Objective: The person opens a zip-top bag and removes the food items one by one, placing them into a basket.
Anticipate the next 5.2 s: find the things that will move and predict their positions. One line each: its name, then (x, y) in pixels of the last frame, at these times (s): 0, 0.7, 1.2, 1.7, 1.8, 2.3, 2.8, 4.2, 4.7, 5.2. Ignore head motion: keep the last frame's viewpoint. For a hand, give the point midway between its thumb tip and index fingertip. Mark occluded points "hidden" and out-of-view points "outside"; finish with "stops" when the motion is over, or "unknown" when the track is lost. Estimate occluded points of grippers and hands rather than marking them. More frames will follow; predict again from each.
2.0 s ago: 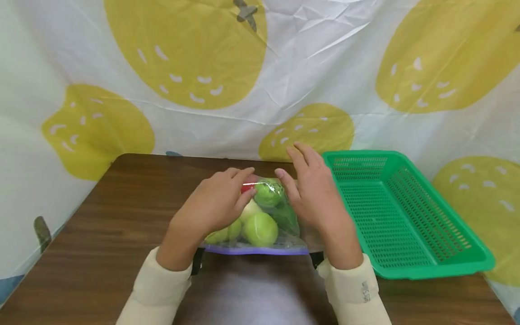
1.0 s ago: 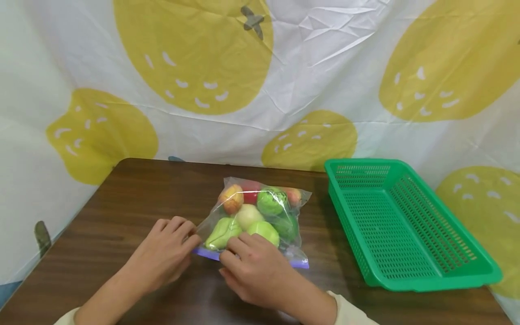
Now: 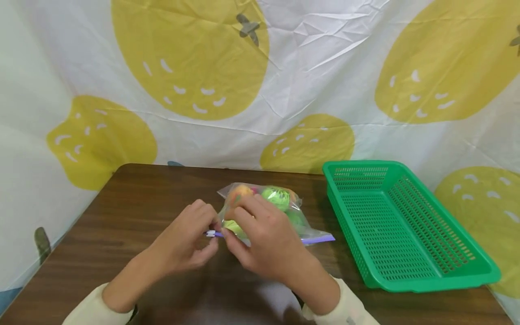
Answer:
clear zip-top bag with purple zipper: (272, 213) (276, 202) (275, 204) (275, 205) (275, 205) (270, 204) (260, 206) (251, 201) stops
ridged light green chayote: (233, 227) hidden hidden hidden hidden hidden hidden (234, 199) (229, 196) (225, 199)
bumpy bright green vegetable: (275, 199) (281, 188) (284, 189) (284, 189) (284, 189) (283, 187) hidden hidden hidden hidden
left hand: (215, 229) (233, 203) (238, 206) (237, 207) (236, 207) (231, 203) (225, 198) (202, 183) (194, 178) (190, 179)
right hand: (226, 221) (239, 203) (244, 201) (245, 202) (245, 202) (249, 200) (257, 195) (287, 183) (304, 177) (307, 182)

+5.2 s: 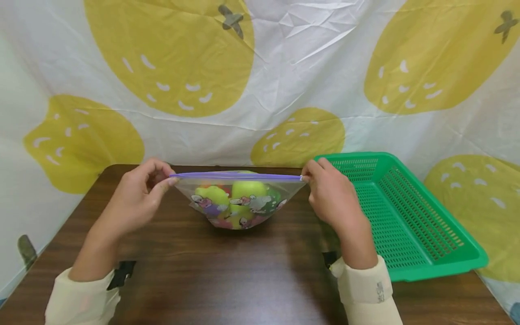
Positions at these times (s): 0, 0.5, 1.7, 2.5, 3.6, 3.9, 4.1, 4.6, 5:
clear zip-top bag with purple zipper: (238, 198) (240, 209) (242, 217) (240, 212) (240, 211) (239, 209) (238, 208) (246, 209) (247, 209)
smooth light green pear: (249, 190) (249, 208) (256, 226) (256, 226) (254, 223) (259, 216) (264, 215) (312, 191) (331, 159)
ridged light green chayote: (212, 198) (214, 222) (222, 220) stops
left hand: (177, 178) (201, 221) (207, 206) (191, 213) (204, 210) (203, 205) stops
right hand: (297, 177) (291, 188) (264, 217) (249, 210) (254, 216) (261, 211) (265, 210) (308, 188) (329, 159)

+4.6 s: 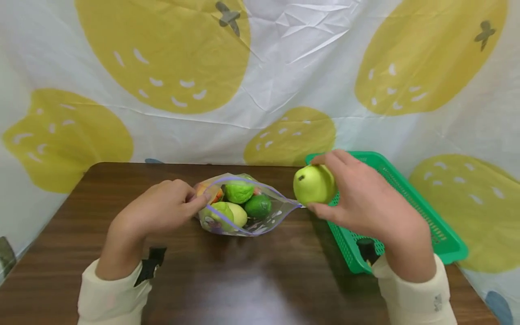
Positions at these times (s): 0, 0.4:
smooth light green pear: (314, 185) (327, 155)
right hand: (305, 184) (323, 157)

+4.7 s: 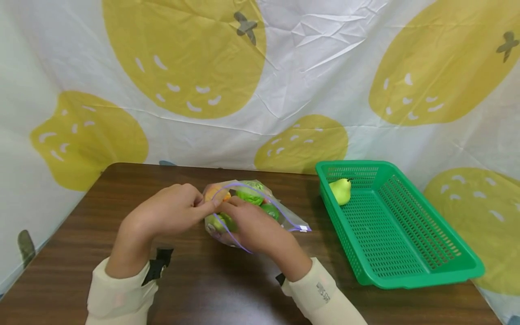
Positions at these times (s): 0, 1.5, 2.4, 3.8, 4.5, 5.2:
ridged light green chayote: (225, 222) (237, 219) (245, 220) (294, 195) (319, 193) (348, 159)
right hand: (216, 217) (233, 219) (241, 219) (289, 196) (315, 195) (341, 162)

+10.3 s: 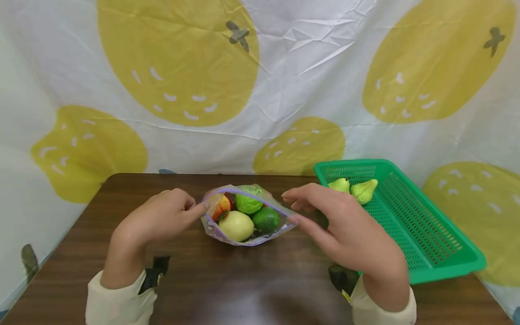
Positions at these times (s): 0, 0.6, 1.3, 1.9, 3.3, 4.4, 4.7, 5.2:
bumpy bright green vegetable: (249, 200) (249, 200) (246, 201) (243, 203) (245, 209) (245, 217) (250, 217) (255, 216)
right hand: (281, 208) (245, 222) (241, 212) (239, 207) (242, 202) (246, 215) (251, 214) (257, 213)

